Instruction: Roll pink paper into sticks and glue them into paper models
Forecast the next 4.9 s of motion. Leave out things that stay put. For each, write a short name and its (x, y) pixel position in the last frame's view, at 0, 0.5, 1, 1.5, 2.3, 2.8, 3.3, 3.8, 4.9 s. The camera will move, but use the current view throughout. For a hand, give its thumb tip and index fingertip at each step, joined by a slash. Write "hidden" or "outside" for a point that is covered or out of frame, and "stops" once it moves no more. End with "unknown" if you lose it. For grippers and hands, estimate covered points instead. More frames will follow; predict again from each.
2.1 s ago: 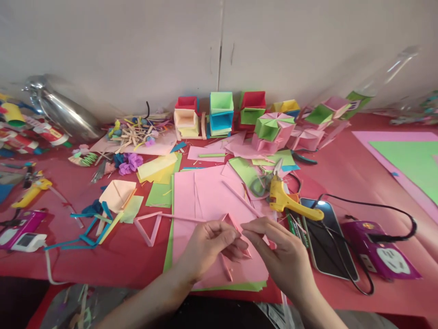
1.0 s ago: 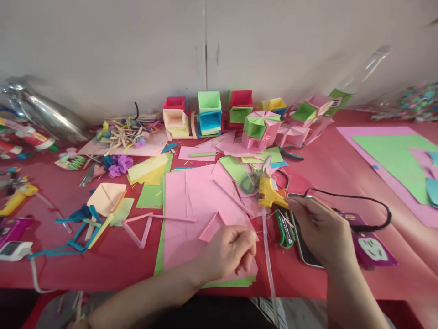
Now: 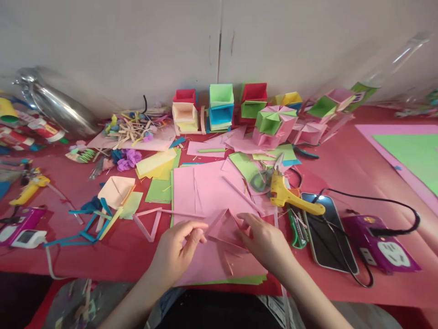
pink paper triangle frame: (227, 231) (211, 232) (215, 232) (202, 230) (205, 232) (199, 231) stops
yellow hot glue gun: (284, 194) (284, 194) (284, 194) (284, 194) (282, 192) (324, 205) (230, 246) (225, 241) (226, 237)
left hand: (202, 229)/(207, 225) (214, 223)/(215, 215) (193, 223)/(198, 213) (192, 215)/(197, 215) (196, 218)/(203, 209) (201, 224)/(207, 213) (198, 220)/(208, 214) stops
right hand: (242, 227)/(237, 220) (243, 240)/(233, 214) (225, 241)/(219, 220) (214, 235)/(208, 216) (292, 203)/(288, 188) (301, 213)/(298, 205) (236, 251)/(235, 250) (229, 245)/(230, 243) (228, 245)/(233, 244)

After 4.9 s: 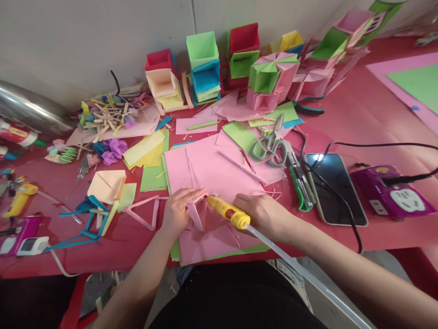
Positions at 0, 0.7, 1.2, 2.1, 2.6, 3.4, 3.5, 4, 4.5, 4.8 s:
pink paper triangle frame: (198, 212) (198, 210) (195, 207) (195, 209) (194, 212) (195, 214) (195, 214) (206, 215) (207, 216) (202, 217)
pink paper triangle with long stick: (146, 210) (146, 210) (146, 210) (146, 210) (145, 214) (144, 219) (144, 220) (140, 228) stops
yellow hot glue gun: (230, 212) (232, 211) (300, 148) stops
left hand: (200, 199)/(206, 190) (200, 201)/(207, 191) (198, 199)/(203, 187) (194, 197)/(204, 188) (197, 199)/(203, 190) (199, 202)/(204, 190) (198, 201)/(204, 188) (198, 200)/(202, 188) (199, 202)/(200, 187) (198, 203)/(194, 184)
right hand: (234, 220)/(239, 218) (235, 220)/(238, 215) (303, 159)/(311, 144) (207, 198)/(207, 200) (205, 197)/(207, 195) (205, 197)/(204, 195) (205, 197)/(204, 195) (208, 197)/(201, 197) (207, 200)/(201, 197) (209, 201)/(200, 199)

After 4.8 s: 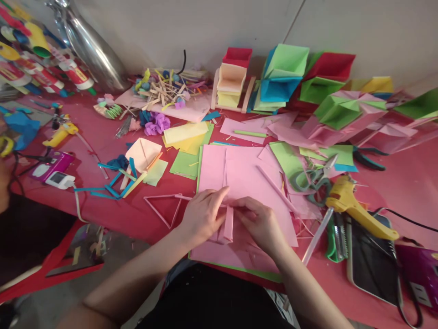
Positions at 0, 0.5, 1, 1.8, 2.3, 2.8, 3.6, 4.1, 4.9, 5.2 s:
pink paper triangle frame: (227, 224) (228, 228) (230, 227) (230, 228) (231, 227) (260, 213) (271, 180) (274, 184) (281, 183) (280, 184)
pink paper triangle with long stick: (166, 207) (165, 210) (166, 211) (171, 208) (171, 208) (190, 185) (226, 165) (222, 163) (223, 172) (226, 173)
left hand: (226, 208)/(231, 189) (155, 197)/(146, 186) (153, 199)/(150, 196) (163, 191)/(168, 189) (162, 198)/(160, 194) (192, 174)/(187, 170) (230, 161)/(237, 158) (231, 156)/(232, 160) (232, 164)/(235, 160) (230, 163)/(231, 159)
right hand: (237, 211)/(229, 205) (236, 213)/(229, 209) (236, 213)/(230, 208) (238, 213)/(232, 208) (238, 213)/(235, 197) (266, 198)/(256, 191) (278, 172)/(270, 166) (280, 175)/(272, 169) (286, 172)/(278, 168) (283, 175)/(277, 168)

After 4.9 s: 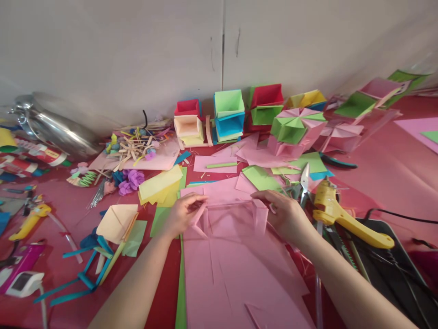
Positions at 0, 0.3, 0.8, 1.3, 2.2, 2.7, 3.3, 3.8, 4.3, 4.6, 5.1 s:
pink paper triangle frame: (259, 216) (260, 216) (262, 218) (260, 221) (265, 224) (269, 228) (269, 228) (266, 227) (258, 224) (257, 221) (260, 224)
pink paper triangle with long stick: (200, 218) (204, 218) (201, 222) (195, 218) (195, 217) (193, 210) (193, 206) (191, 207) (197, 211) (199, 210) (201, 217)
left hand: (206, 207)/(210, 200) (205, 206)/(206, 200) (203, 209)/(202, 204) (203, 204)/(201, 199) (204, 206)/(202, 202) (202, 203)/(200, 202) (201, 204)/(199, 196) (201, 205)/(200, 201) (199, 205)/(201, 203) (196, 204)/(200, 205) (196, 207)/(203, 200)
right hand: (260, 202)/(252, 199) (259, 205)/(252, 199) (260, 205)/(252, 199) (255, 205)/(251, 197) (254, 209)/(251, 205) (253, 207)/(254, 205) (252, 207)/(251, 201) (255, 207)/(252, 200) (253, 209)/(247, 205) (255, 207)/(246, 205) (297, 204)/(293, 193)

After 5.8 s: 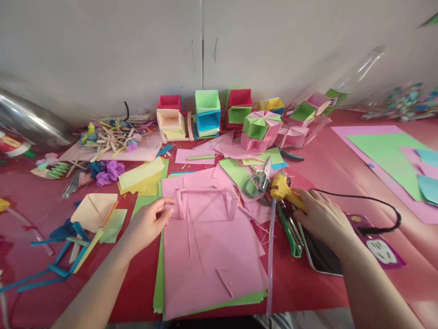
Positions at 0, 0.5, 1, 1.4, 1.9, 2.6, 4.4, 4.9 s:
yellow hot glue gun: (284, 190) (259, 198) (232, 207) (207, 215) (207, 215) (249, 220) hidden hidden
left hand: (172, 211)/(174, 205) (172, 222)/(175, 210) (181, 216)/(180, 216) (180, 216)/(179, 216) (181, 216)/(180, 217) (180, 216)/(178, 217) (228, 215)/(235, 213) (226, 216)/(233, 211)

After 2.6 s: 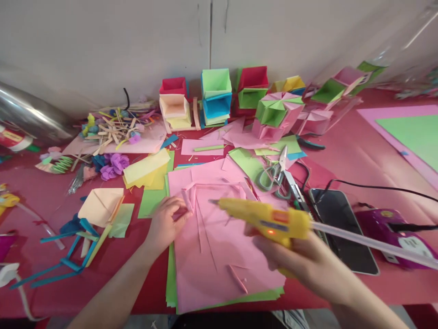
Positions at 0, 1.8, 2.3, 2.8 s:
left hand: (190, 211)/(187, 213) (242, 210)/(249, 208) (239, 212)/(246, 206) (219, 221)/(222, 206)

